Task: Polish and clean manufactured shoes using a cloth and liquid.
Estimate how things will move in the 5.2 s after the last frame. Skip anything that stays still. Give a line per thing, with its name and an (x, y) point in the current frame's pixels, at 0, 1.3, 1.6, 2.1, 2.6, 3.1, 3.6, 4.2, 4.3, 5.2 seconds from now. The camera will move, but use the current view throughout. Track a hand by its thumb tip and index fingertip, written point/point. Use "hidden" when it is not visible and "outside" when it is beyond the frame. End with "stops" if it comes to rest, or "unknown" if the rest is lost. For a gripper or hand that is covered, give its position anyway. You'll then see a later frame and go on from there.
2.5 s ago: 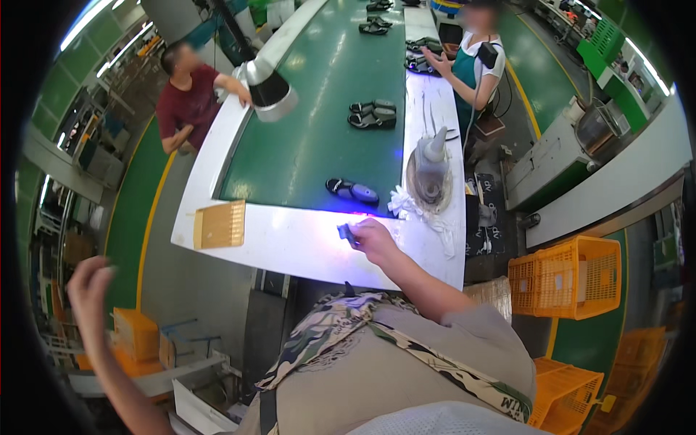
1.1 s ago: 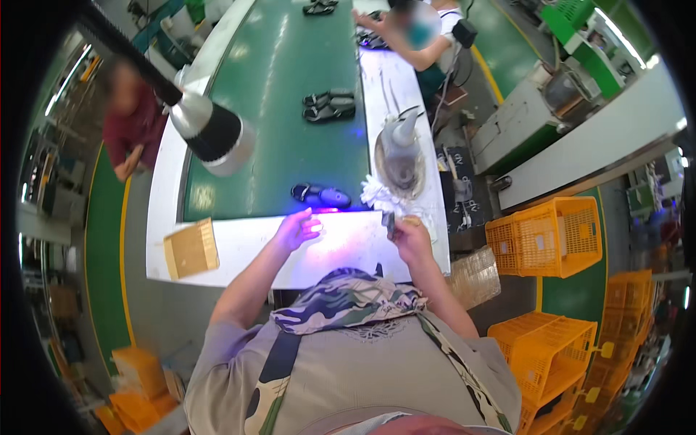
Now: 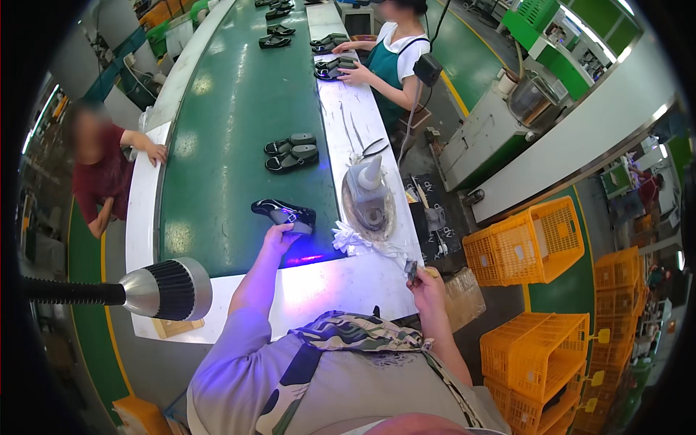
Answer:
small brush wrapped in white cloth: (412, 271) (373, 214) (372, 215) (375, 221) (379, 207) (303, 204) (262, 215) (265, 240) (266, 238) (269, 232)
glossy black shoe on a last: (284, 215) (274, 300) (273, 292) (268, 282) (258, 270) (277, 295) (254, 305) (255, 283) (255, 278) (265, 302)
left hand: (290, 224)/(295, 219) (271, 305)/(270, 292) (271, 294)/(271, 282) (279, 282)/(269, 264) (261, 229)/(277, 217) (272, 260)/(261, 248) (251, 266)/(239, 258) (248, 265)/(241, 248) (250, 267)/(244, 249) (274, 301)/(277, 271)
right hand: (420, 269)/(424, 270) (378, 214)/(378, 212) (380, 216)/(379, 215) (382, 219)/(381, 218) (379, 207)/(383, 202) (307, 207)/(316, 193) (267, 219)/(273, 206) (272, 241)/(273, 229) (273, 239)/(275, 226) (276, 238)/(282, 227)

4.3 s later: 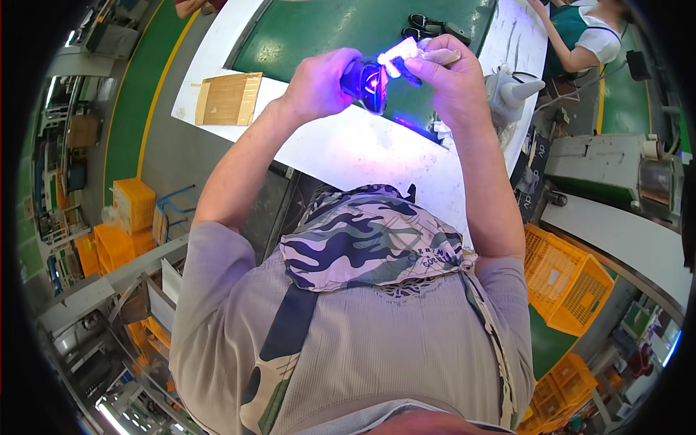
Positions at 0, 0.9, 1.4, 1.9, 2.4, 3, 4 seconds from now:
small brush wrapped in white cloth: (405, 57) (403, 59) (399, 96) (424, 101) (445, 87) (447, 100) (447, 113)
glossy black shoe on a last: (367, 84) (360, 116) (369, 109) (388, 113) (408, 106) (404, 121) (406, 137)
left hand: (352, 81)/(360, 58) (358, 129)/(378, 104) (363, 102)/(376, 94) (382, 101)/(400, 98) (396, 82)/(414, 94) (392, 95)/(415, 107) (385, 115)/(407, 119)
right hand: (413, 62)/(424, 53) (406, 70)/(420, 64) (406, 105)/(415, 96) (424, 110)/(439, 106) (448, 97)/(460, 92) (447, 113)/(462, 105) (448, 119)/(464, 103)

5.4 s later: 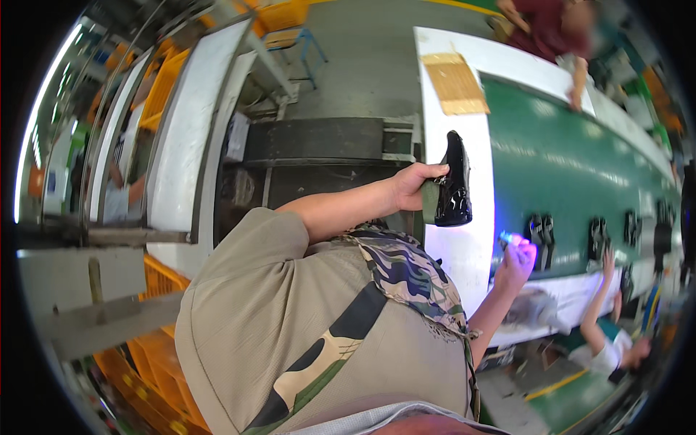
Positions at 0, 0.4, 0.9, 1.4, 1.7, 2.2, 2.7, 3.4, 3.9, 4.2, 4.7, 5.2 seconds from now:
small brush wrapped in white cloth: (509, 239) (465, 179) (468, 190) (500, 274) (481, 336) (472, 339) (515, 320) (579, 241) (569, 237) (574, 241) (580, 246) (572, 242)
glossy black shoe on a last: (450, 183) (250, 78) (163, 180) hidden hidden hidden hidden hidden hidden hidden hidden hidden
glossy black shoe on a last: (534, 240) (534, 240) (534, 240) (534, 240) (534, 240) (545, 238) (594, 234) (570, 223) (577, 231) (571, 231) (558, 230) (556, 229)
left hand: (445, 164)/(465, 171) (269, 75)/(272, 67) (152, 166)/(150, 167) (488, 185)/(477, 189) (537, 244)/(518, 238) (533, 239)/(531, 239) (558, 221)/(573, 220) (546, 210)/(564, 207) (547, 220)/(570, 220) (539, 219)/(564, 218) (513, 218)/(531, 223) (518, 221)/(526, 224)
right hand: (509, 247)/(520, 250) (469, 183)/(479, 182) (471, 195)/(480, 194) (499, 277)/(503, 283) (478, 339)/(478, 347) (470, 343)/(469, 352) (515, 322)/(513, 328) (578, 245)/(582, 252) (568, 242)/(573, 248) (571, 247)/(575, 253) (576, 250)/(581, 259) (568, 246)/(572, 256)

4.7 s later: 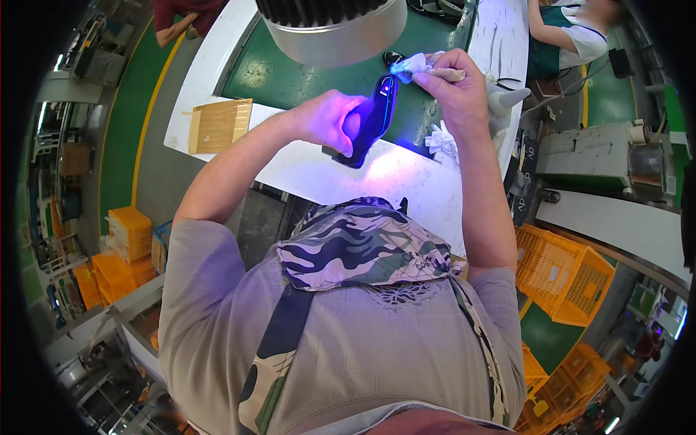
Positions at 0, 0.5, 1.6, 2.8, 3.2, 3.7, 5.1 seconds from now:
small brush wrapped in white cloth: (414, 69) (407, 76) (408, 155) (375, 146) (312, 162) (339, 169) (482, 148)
glossy black shoe on a last: (368, 122) (361, 133) (371, 161) (278, 203) (119, 342) (183, 399) hidden
glossy black shoe on a last: (393, 59) (393, 59) (393, 59) (393, 59) (393, 59) (393, 59) (371, 82)
left hand: (351, 150)/(367, 121) (353, 151)/(365, 130) (365, 134)/(389, 142) (260, 206)/(274, 182) (107, 353)/(111, 344) (155, 382)/(148, 385) (384, 107)/(389, 79)
right hand: (418, 76)/(435, 72) (410, 85)/(426, 80) (415, 162)/(434, 151) (383, 153)/(393, 137) (322, 161)/(326, 149) (346, 166)/(350, 151) (483, 149)/(490, 152)

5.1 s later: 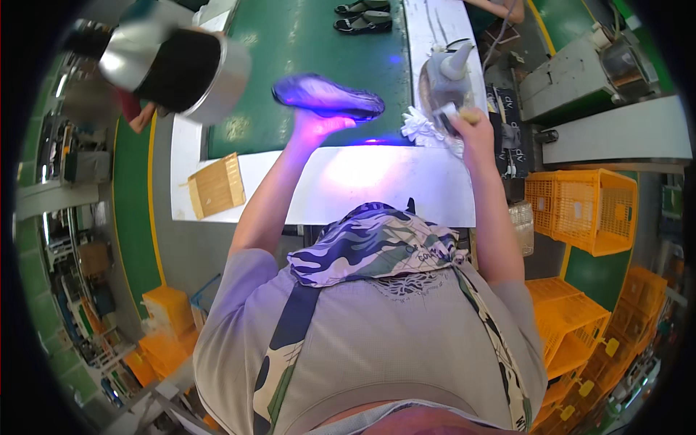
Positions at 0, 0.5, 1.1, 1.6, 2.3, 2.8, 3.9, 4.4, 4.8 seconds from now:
small brush wrapped in white cloth: (449, 117) (325, 93) (346, 102) (353, 81) (337, 120) (355, 147) (340, 167) (316, 190) (303, 196)
glossy black shoe on a last: (327, 99) (307, 167) (330, 135) (332, 152) (318, 151) (328, 164) (284, 209) (136, 398) outside
left hand: (343, 117)/(338, 90) (308, 149)/(297, 130) (326, 141)/(323, 116) (332, 178)/(340, 140) (314, 149)/(331, 138) (313, 150)/(329, 141) (297, 213)/(275, 198) (139, 399)/(132, 395) outside
right hand: (450, 117)/(459, 117) (330, 95)/(339, 83) (354, 105)/(363, 92) (359, 88)/(369, 76) (344, 123)/(353, 112) (364, 151)/(374, 136) (342, 159)/(346, 154) (314, 176)/(315, 177) (303, 184)/(303, 185)

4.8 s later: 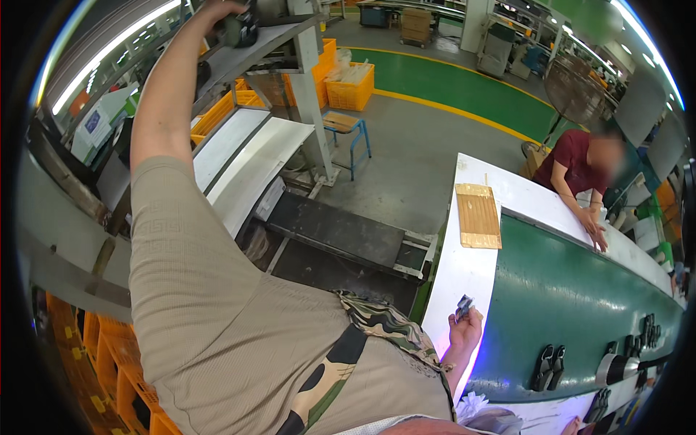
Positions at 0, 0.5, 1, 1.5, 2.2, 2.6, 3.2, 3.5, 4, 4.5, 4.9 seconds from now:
small brush wrapped in white cloth: (464, 308) (470, 334) (465, 403) (434, 425) (448, 427) (480, 416) (539, 339) (528, 336) (539, 362) (539, 370) (526, 358)
glossy black shoe on a last: (543, 368) (543, 368) (543, 368) (543, 368) (531, 358) (538, 349) (506, 324) (506, 323) (514, 344) (504, 349) (501, 341)
left hand: (250, 13)/(241, 13) (336, 36)/(327, 27) (474, 275)/(469, 266) (539, 362)/(525, 354) (524, 357)/(525, 359) (531, 356)/(539, 353) (510, 322)/(531, 319) (509, 323)/(529, 320) (500, 344)/(520, 343) (487, 345)/(499, 351) (495, 342)/(502, 348)
right hand: (475, 311)/(474, 311) (480, 341)/(477, 344) (466, 409)/(465, 410) (434, 432)/(434, 432) (449, 433)/(448, 434) (480, 422)/(480, 423) (537, 344)/(540, 349) (529, 341)/(532, 343) (535, 366)/(539, 372) (535, 371)/(537, 380) (521, 361)/(524, 369)

